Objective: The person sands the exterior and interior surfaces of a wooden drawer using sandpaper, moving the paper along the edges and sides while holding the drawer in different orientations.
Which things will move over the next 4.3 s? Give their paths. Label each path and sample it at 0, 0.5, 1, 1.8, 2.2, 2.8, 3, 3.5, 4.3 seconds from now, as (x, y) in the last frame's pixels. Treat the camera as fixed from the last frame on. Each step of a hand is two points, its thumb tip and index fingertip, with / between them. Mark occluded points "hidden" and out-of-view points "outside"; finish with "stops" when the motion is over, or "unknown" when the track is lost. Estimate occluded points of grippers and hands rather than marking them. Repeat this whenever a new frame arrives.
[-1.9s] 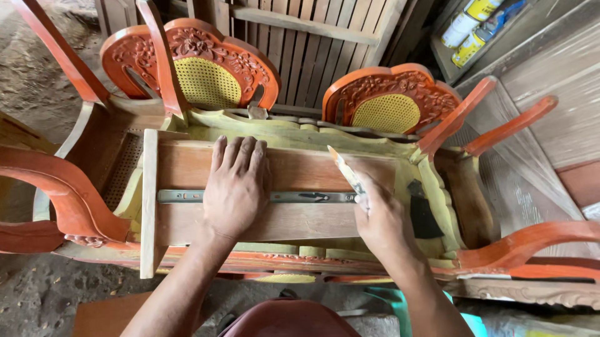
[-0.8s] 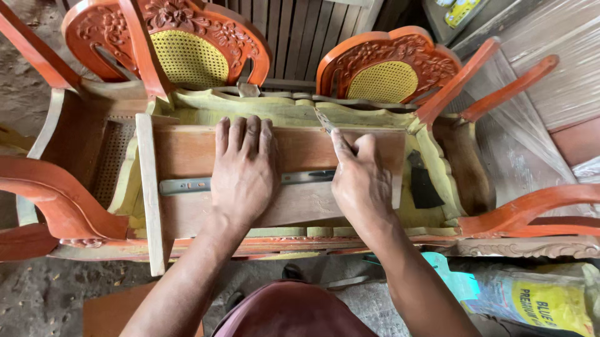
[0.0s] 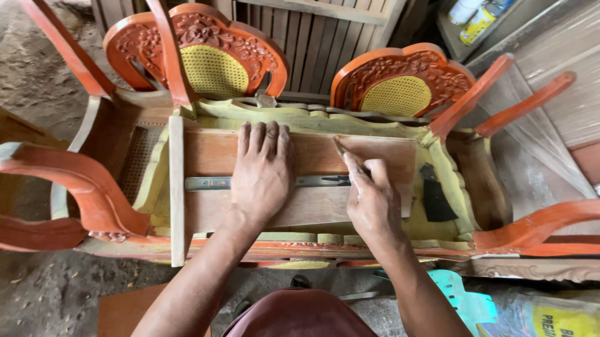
wooden drawer with metal slide rail: (296, 183) (294, 176) (293, 175) (293, 180) (295, 182) (295, 184) (295, 184) (294, 179) (284, 166)
small narrow putty knife: (345, 154) (343, 146) (341, 146) (345, 146) (347, 145) (356, 141) (361, 145) (368, 154) (419, 196)
left hand: (284, 155)/(279, 123) (284, 147)/(279, 118) (285, 146)/(278, 118) (287, 150)/(278, 123) (285, 153)/(278, 123) (286, 157)/(280, 125) (285, 157)/(278, 125) (287, 149)/(280, 121) (262, 138)/(261, 129)
right hand: (355, 179)/(346, 156) (353, 174)/(345, 149) (353, 169)/(345, 145) (358, 173)/(348, 149) (355, 167)/(349, 145) (366, 152)/(362, 137) (369, 156)/(369, 141) (379, 168)/(378, 157) (422, 198)/(423, 193)

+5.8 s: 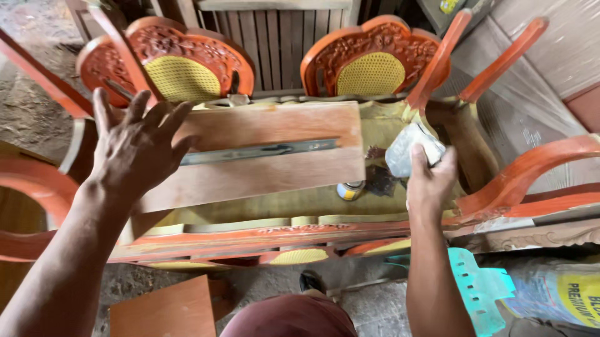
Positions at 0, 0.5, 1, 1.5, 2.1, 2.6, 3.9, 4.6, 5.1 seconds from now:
wooden drawer with metal slide rail: (239, 156) (238, 175) (234, 170) (230, 173) (243, 176) (240, 160) (240, 162) (229, 159) (241, 160)
folded sandpaper: (412, 152) (179, 144) (175, 132) (234, 124) (241, 132) (208, 125) (196, 128) (206, 138) (143, 102)
left hand: (190, 138)/(181, 101) (132, 157)/(111, 134) (124, 155)/(100, 130) (106, 153)/(95, 127) (119, 159)/(111, 136) (113, 145)/(110, 123) (113, 149)/(104, 124) (113, 151)/(106, 123) (134, 165)/(106, 133)
right hand: (414, 146)/(425, 146) (213, 160)/(184, 148) (191, 145)/(162, 135) (216, 129)/(191, 122) (256, 140)/(236, 128) (229, 152)/(204, 142) (209, 139)/(213, 122) (197, 140)/(204, 135) (162, 112)/(162, 108)

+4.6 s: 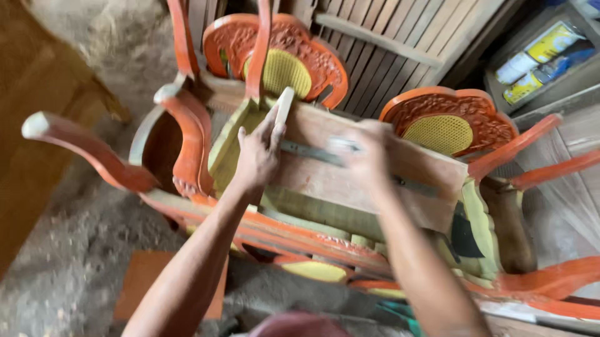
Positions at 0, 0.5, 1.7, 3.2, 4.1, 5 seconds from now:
wooden drawer with metal slide rail: (366, 170) (373, 175) (370, 173) (360, 182) (355, 167) (357, 172)
folded sandpaper: (345, 146) (317, 103) (339, 136) (382, 170) (394, 141) (460, 173)
left hand: (284, 129)/(283, 107) (290, 146)/(282, 114) (288, 146)/(283, 119) (349, 143)/(342, 115) (336, 133)/(330, 116) (341, 130)/(331, 115)
right hand: (338, 146)/(348, 144) (326, 115)/(331, 113) (348, 142)/(352, 142) (390, 183)/(386, 175) (390, 151)/(384, 138) (443, 180)/(435, 173)

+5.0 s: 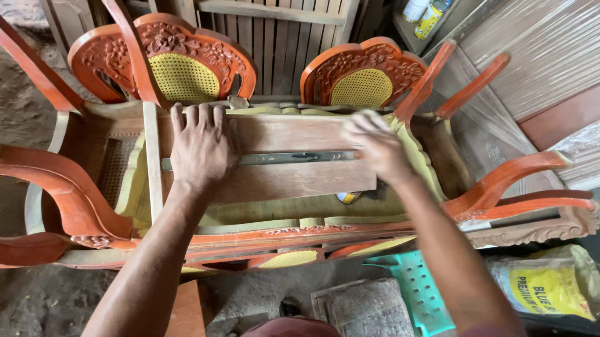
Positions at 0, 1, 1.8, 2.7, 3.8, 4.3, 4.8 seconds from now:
wooden drawer with metal slide rail: (267, 159) (269, 161) (271, 161) (255, 155) (256, 158) (258, 159) (262, 161)
folded sandpaper: (366, 124) (356, 133) (317, 147) (377, 151) (379, 160) (383, 149) (371, 155)
left hand: (231, 123)/(216, 110) (231, 125)/(219, 111) (225, 130)/(218, 107) (310, 121)/(280, 111) (318, 123)/(287, 114) (318, 127)/(287, 117) (312, 130)/(285, 120)
right hand: (354, 137)/(343, 132) (319, 140)/(332, 138) (296, 149)/(309, 147) (372, 150)/(382, 154) (370, 152)/(379, 157) (379, 151)/(387, 146) (364, 165)/(383, 161)

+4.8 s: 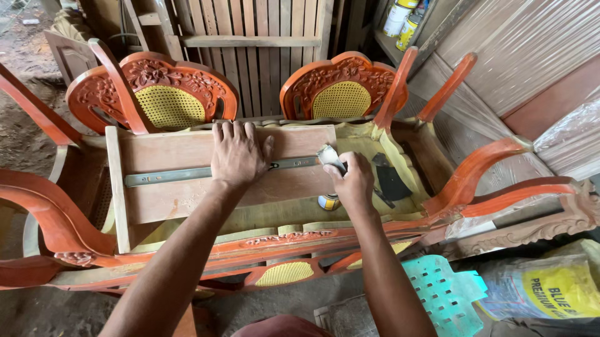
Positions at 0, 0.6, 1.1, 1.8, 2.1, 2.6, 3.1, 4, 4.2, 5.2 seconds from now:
wooden drawer with metal slide rail: (225, 171) (223, 181) (230, 174) (217, 164) (216, 167) (218, 165) (215, 163) (220, 190) (212, 187) (209, 179)
folded sandpaper: (330, 157) (301, 136) (296, 135) (248, 138) (199, 143) (161, 139) (172, 195) (165, 223) (200, 220) (120, 239)
left hand: (269, 138)/(245, 131) (157, 158)/(145, 141) (152, 153)/(145, 142) (106, 133)/(110, 121) (108, 131)/(115, 121) (109, 128)/(117, 115) (110, 127)/(119, 116) (142, 251)/(106, 218) (136, 251)/(103, 225) (151, 243)/(112, 212)
right hand: (325, 167)/(342, 161) (301, 138)/(293, 128) (288, 138)/(279, 128) (251, 150)/(221, 145) (220, 161)/(201, 155) (153, 156)/(139, 142) (177, 212)/(158, 204) (168, 239)/(150, 228) (182, 237)/(163, 228) (126, 235)/(103, 231)

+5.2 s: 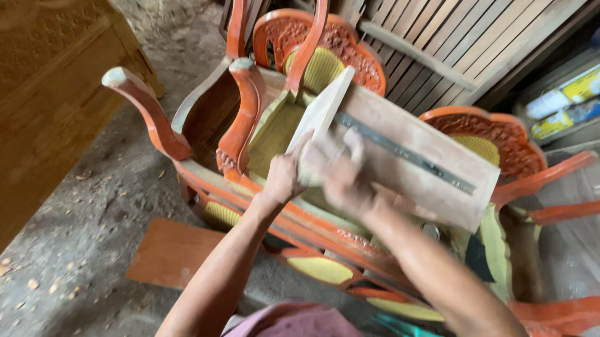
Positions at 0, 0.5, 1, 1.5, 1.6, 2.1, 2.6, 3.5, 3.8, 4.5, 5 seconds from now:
wooden drawer with metal slide rail: (398, 154) (399, 154) (401, 155) (405, 156) (409, 145) (408, 148) (409, 141) (407, 148) (406, 145) (407, 142) (406, 149)
folded sandpaper: (319, 159) (341, 124) (332, 133) (355, 74) (345, 89) (364, 104) (407, 173) (390, 181) (442, 202) (475, 213) (474, 212)
left hand: (310, 173)/(308, 133) (307, 172)/(310, 130) (307, 169)/(309, 129) (308, 167)/(310, 128) (309, 163)/(313, 124) (316, 158)/(319, 121) (314, 159)/(319, 120) (310, 153)/(317, 119) (313, 145)/(319, 116) (323, 141)/(324, 118) (321, 151)/(319, 126)
right hand: (324, 159)/(314, 146) (315, 163)/(313, 146) (333, 140)/(317, 131) (349, 89)/(352, 71) (345, 90)/(349, 75) (363, 98)/(362, 88) (393, 172)/(388, 162) (378, 174)/(379, 162) (423, 196)/(422, 184) (449, 209)/(456, 195) (446, 208)/(456, 190)

